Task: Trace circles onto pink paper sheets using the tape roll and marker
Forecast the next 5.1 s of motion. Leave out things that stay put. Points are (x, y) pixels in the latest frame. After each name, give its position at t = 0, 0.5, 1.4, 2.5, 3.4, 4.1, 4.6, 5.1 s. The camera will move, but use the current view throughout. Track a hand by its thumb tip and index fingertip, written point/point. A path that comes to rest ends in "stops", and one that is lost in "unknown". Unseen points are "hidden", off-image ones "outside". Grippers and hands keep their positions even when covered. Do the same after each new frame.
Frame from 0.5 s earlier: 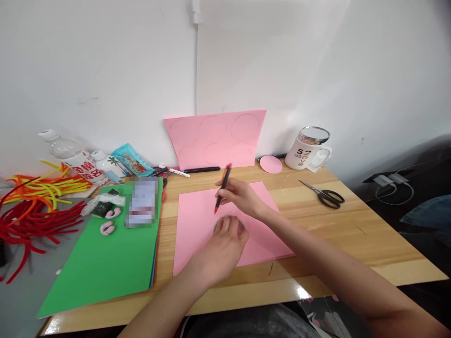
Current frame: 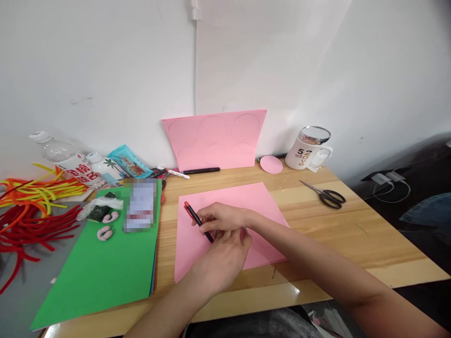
red and black marker pen: (199, 223) (208, 204) (242, 194) (261, 192) stops
thin white tape roll: (231, 235) (230, 234) (232, 236) (234, 237) (216, 242) stops
pink paper sheet with traced circles: (236, 226) (236, 226) (236, 226) (254, 224) stops
left hand: (225, 254)/(244, 240) (227, 251)/(244, 239) (222, 251)/(247, 245) (219, 252)/(229, 259) (201, 265)/(211, 262) (210, 261)/(215, 257) (222, 260)/(219, 263) (224, 259)/(221, 262)
right hand: (200, 232)/(195, 230) (206, 210)/(208, 209) (239, 191)/(239, 194) (257, 191)/(257, 193) stops

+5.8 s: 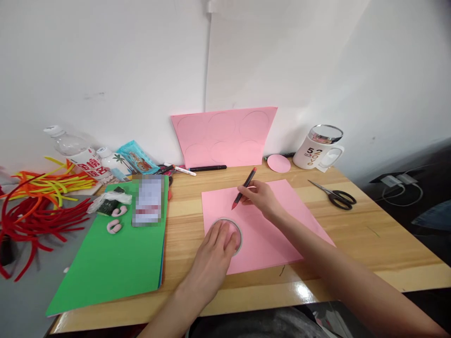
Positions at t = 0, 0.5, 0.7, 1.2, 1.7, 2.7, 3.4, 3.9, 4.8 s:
red and black marker pen: (244, 189) (222, 198) (221, 200) (232, 197) (258, 204) (269, 219) (274, 290) (275, 288) (277, 261)
left hand: (225, 247)/(237, 236) (230, 251)/(241, 235) (229, 251)/(241, 235) (226, 248)/(241, 237) (225, 246)/(242, 242) (238, 251)/(237, 249) stops
right hand: (239, 187)/(242, 189) (217, 198)/(223, 198) (217, 200)/(221, 200) (227, 199)/(234, 199) (250, 203)/(256, 203) (258, 220)/(262, 219) (254, 280)/(255, 283) (255, 280)/(250, 278) (258, 257)/(253, 256)

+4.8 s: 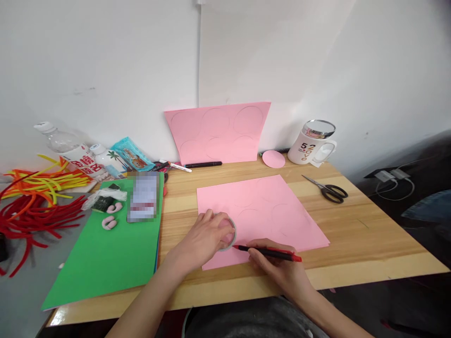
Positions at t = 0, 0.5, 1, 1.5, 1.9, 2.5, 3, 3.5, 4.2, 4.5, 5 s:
red and black marker pen: (268, 253) (260, 278) (238, 283) (261, 284) (238, 290) (222, 288) (274, 232) (214, 188) (186, 224) (189, 211) (218, 190)
left hand: (230, 241)/(229, 245) (225, 242)/(230, 241) (223, 241)/(231, 240) (224, 243)/(230, 240) (224, 244)/(231, 238) (225, 245)/(232, 237) (224, 241)/(230, 242) (221, 249)/(233, 237) (226, 238)/(235, 231) (225, 241)/(233, 231) (221, 248)/(233, 240)
right hand: (249, 249)/(245, 249) (244, 275)/(237, 267) (230, 275)/(220, 268) (251, 279)/(242, 270) (230, 281)/(217, 277) (214, 271)/(206, 266) (259, 238)/(257, 239) (206, 194)/(208, 189) (187, 232)/(193, 228) (190, 217)/(194, 216) (216, 195)/(221, 192)

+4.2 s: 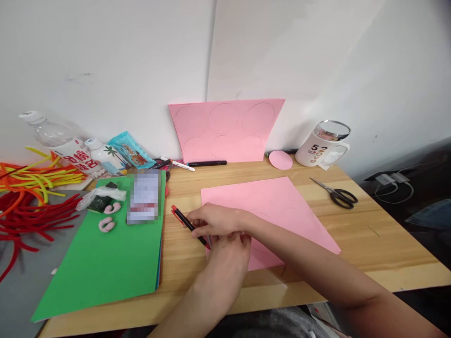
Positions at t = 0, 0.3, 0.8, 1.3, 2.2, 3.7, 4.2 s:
red and black marker pen: (192, 228) (194, 214) (224, 191) (240, 212) (306, 175) stops
thin white tape roll: (224, 238) (225, 237) (226, 236) (228, 236) (313, 177) (294, 197) (293, 194)
left hand: (233, 243)/(241, 235) (233, 247)/(240, 236) (229, 255)/(241, 246) (223, 249)/(236, 248) (223, 268)/(224, 250) (217, 206)/(219, 196) (216, 205)/(214, 193)
right hand: (193, 237)/(200, 233) (195, 220)/(200, 219) (222, 196)/(227, 194) (234, 215)/(247, 216) (295, 177)/(299, 180) (292, 182)/(298, 184) (297, 179)/(300, 189)

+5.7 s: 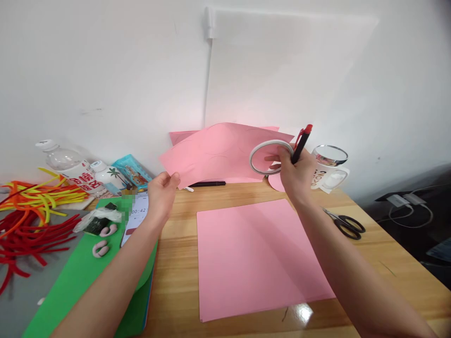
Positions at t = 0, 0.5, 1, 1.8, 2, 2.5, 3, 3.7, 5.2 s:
red and black marker pen: (300, 148) (285, 145) (274, 168) (257, 203) (239, 212) (228, 212) (253, 208) (240, 215) (246, 226)
thin white tape roll: (272, 158) (265, 157) (258, 181) (247, 220) (231, 230) (220, 232) stops
stack of blank pink paper: (257, 257) (257, 257) (257, 257) (257, 257) (259, 257) (265, 263) (264, 259) stops

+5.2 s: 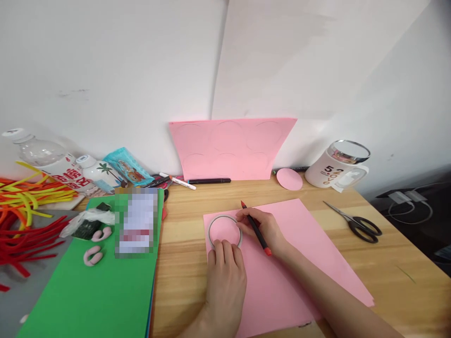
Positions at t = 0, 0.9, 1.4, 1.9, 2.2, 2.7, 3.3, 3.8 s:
red and black marker pen: (256, 229) (256, 229) (256, 230) (256, 230) (256, 229) (255, 229) (266, 199) (242, 195)
left hand: (229, 261)/(228, 247) (229, 261)/(230, 246) (228, 261)/(229, 247) (228, 260)/(228, 246) (230, 259)/(232, 244) (230, 253)/(233, 231) (226, 243)/(234, 225) (228, 242)/(232, 224)
right hand: (239, 224)/(239, 220) (237, 225)/(239, 222) (237, 225)/(238, 221) (236, 225)/(238, 222) (236, 225)/(237, 221) (234, 226)/(238, 222) (249, 200)/(242, 203) (230, 198)/(237, 197)

